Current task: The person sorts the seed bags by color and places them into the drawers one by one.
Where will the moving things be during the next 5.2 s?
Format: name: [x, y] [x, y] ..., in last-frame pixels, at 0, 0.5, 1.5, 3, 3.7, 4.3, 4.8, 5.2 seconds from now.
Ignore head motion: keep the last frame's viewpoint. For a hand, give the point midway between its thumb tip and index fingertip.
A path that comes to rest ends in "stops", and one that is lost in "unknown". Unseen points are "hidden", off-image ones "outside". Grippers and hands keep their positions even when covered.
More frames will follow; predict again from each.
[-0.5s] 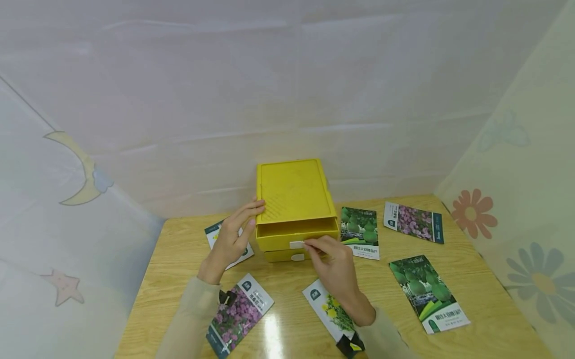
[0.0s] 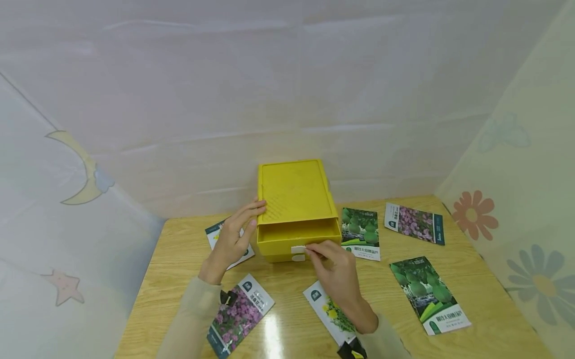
yellow plastic drawer with white handle: [299, 237] [299, 239] [301, 246] [301, 249] [303, 252] stops
left hand: [267, 215] [267, 215] [267, 216] [267, 216] [266, 216] [266, 215] [261, 216] [254, 224]
right hand: [312, 252] [312, 259] [315, 275] [315, 286] [318, 290] [325, 295] [339, 294] [346, 293]

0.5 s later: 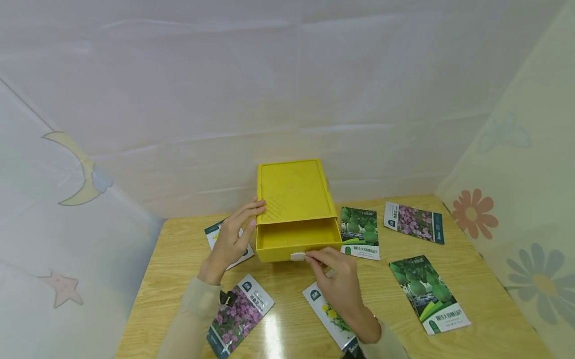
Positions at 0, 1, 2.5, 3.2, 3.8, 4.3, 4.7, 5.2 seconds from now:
yellow plastic drawer with white handle: [298, 239] [300, 246] [300, 249] [302, 252] stops
left hand: [266, 216] [266, 216] [266, 216] [265, 216] [265, 216] [260, 217] [253, 224] [249, 240]
right hand: [311, 259] [315, 276] [315, 286] [318, 290] [324, 296] [339, 294] [345, 293] [355, 292]

